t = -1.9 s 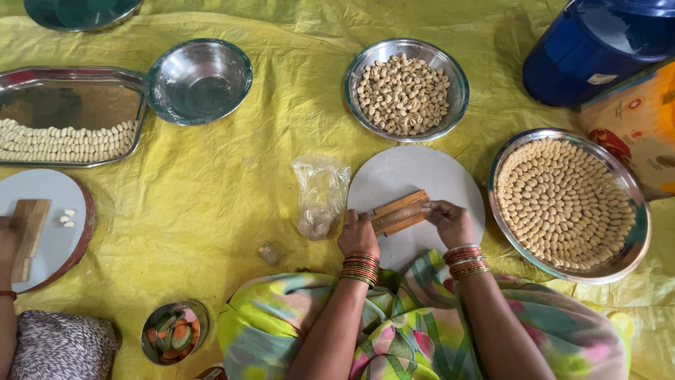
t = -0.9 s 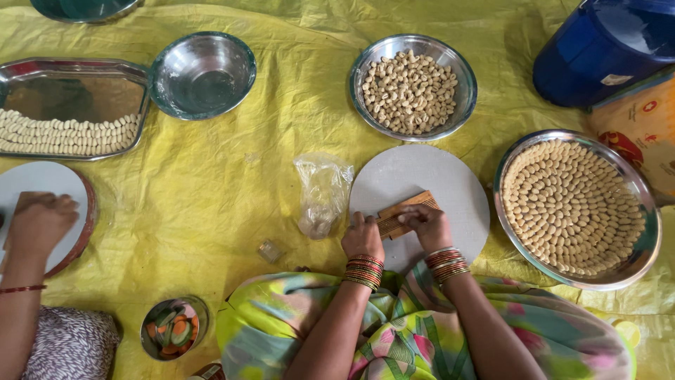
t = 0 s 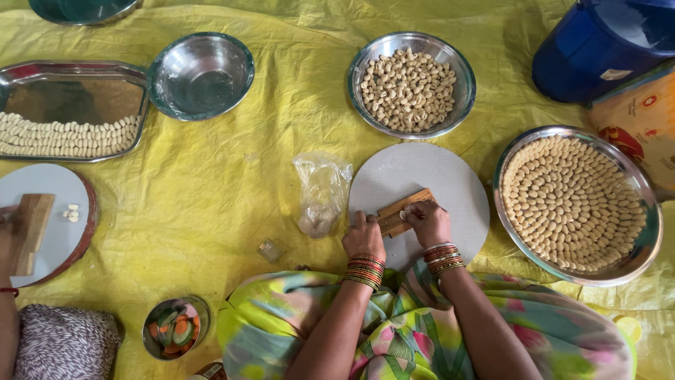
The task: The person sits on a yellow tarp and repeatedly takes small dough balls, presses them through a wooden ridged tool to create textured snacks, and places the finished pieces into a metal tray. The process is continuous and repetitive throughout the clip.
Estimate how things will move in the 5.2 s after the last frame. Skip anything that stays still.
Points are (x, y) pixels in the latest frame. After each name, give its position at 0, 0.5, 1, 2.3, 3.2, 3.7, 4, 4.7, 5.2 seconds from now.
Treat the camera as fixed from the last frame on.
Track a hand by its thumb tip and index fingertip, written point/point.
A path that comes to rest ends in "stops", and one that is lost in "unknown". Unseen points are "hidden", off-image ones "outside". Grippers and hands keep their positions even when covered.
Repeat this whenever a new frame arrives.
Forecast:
small dough piece: (403, 214) (413, 211) (423, 208) hidden hidden hidden hidden hidden hidden
left hand: (373, 238)/(368, 225) (372, 241)/(369, 225) (372, 239)/(370, 225) (383, 201)/(392, 204) (400, 213)/(414, 221) (403, 219)/(410, 208) (401, 225)/(399, 203) (392, 220)/(377, 217) (371, 230)/(374, 220)
right hand: (403, 214)/(410, 208) (416, 210)/(420, 204) (430, 206)/(431, 201) (396, 239)/(394, 217) (409, 233)/(404, 221) (407, 227)/(410, 217) (412, 221)/(415, 210) (443, 202)/(435, 198) (449, 191)/(437, 199)

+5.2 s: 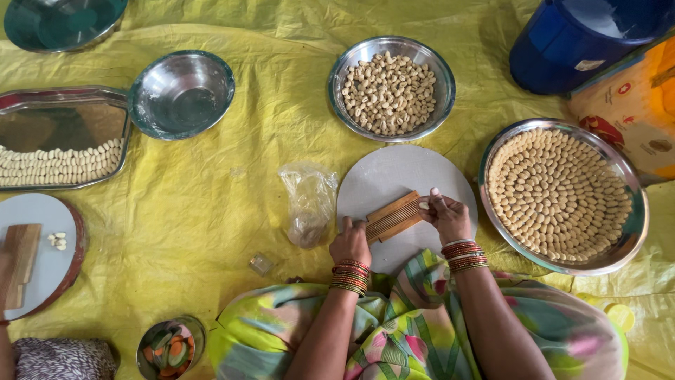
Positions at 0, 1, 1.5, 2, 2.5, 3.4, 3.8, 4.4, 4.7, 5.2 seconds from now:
wooden ridged tool: (392, 217) (395, 219) (393, 219) (392, 220) (393, 220) (393, 225) (390, 228) (398, 226) (399, 227) (392, 233)
small dough piece: (424, 206) (386, 225) (391, 222) (404, 217) (412, 213) (417, 217) (418, 219) hidden hidden hidden
left hand: (359, 237)/(361, 226) (361, 237)/(361, 230) (361, 237)/(361, 231) (361, 238)/(361, 229) (361, 237)/(361, 229) (362, 235)/(365, 229) (363, 235)/(365, 232) (367, 237)/(366, 230) (376, 215)/(370, 205) (363, 233)/(347, 205)
right hand: (433, 192)/(422, 200) (389, 226)/(387, 217) (391, 221)/(395, 215) (405, 214)/(411, 209) (418, 210)/(422, 205) (418, 216)/(421, 211) (411, 225)/(420, 212) (406, 128)/(407, 112) (391, 182)/(388, 172) (391, 186)/(381, 177)

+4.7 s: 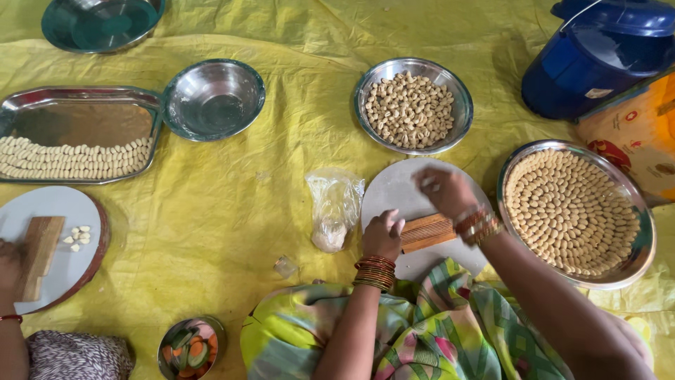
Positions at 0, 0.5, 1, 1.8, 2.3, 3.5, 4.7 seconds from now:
wooden ridged tool: (423, 232) (415, 239) (418, 238) (420, 254) (424, 252) (418, 237) (412, 224)
left hand: (401, 220)/(395, 210) (387, 237)/(372, 210) (399, 251)/(395, 219) (402, 264)/(395, 231) (403, 262)/(397, 230) (390, 269)/(388, 221) (405, 214)/(413, 222)
right hand: (417, 188)/(415, 179) (414, 194)/(405, 184) (415, 175)/(405, 163) (391, 171)/(389, 165) (415, 137)/(408, 124) (491, 234)/(499, 213) (412, 236)/(406, 221)

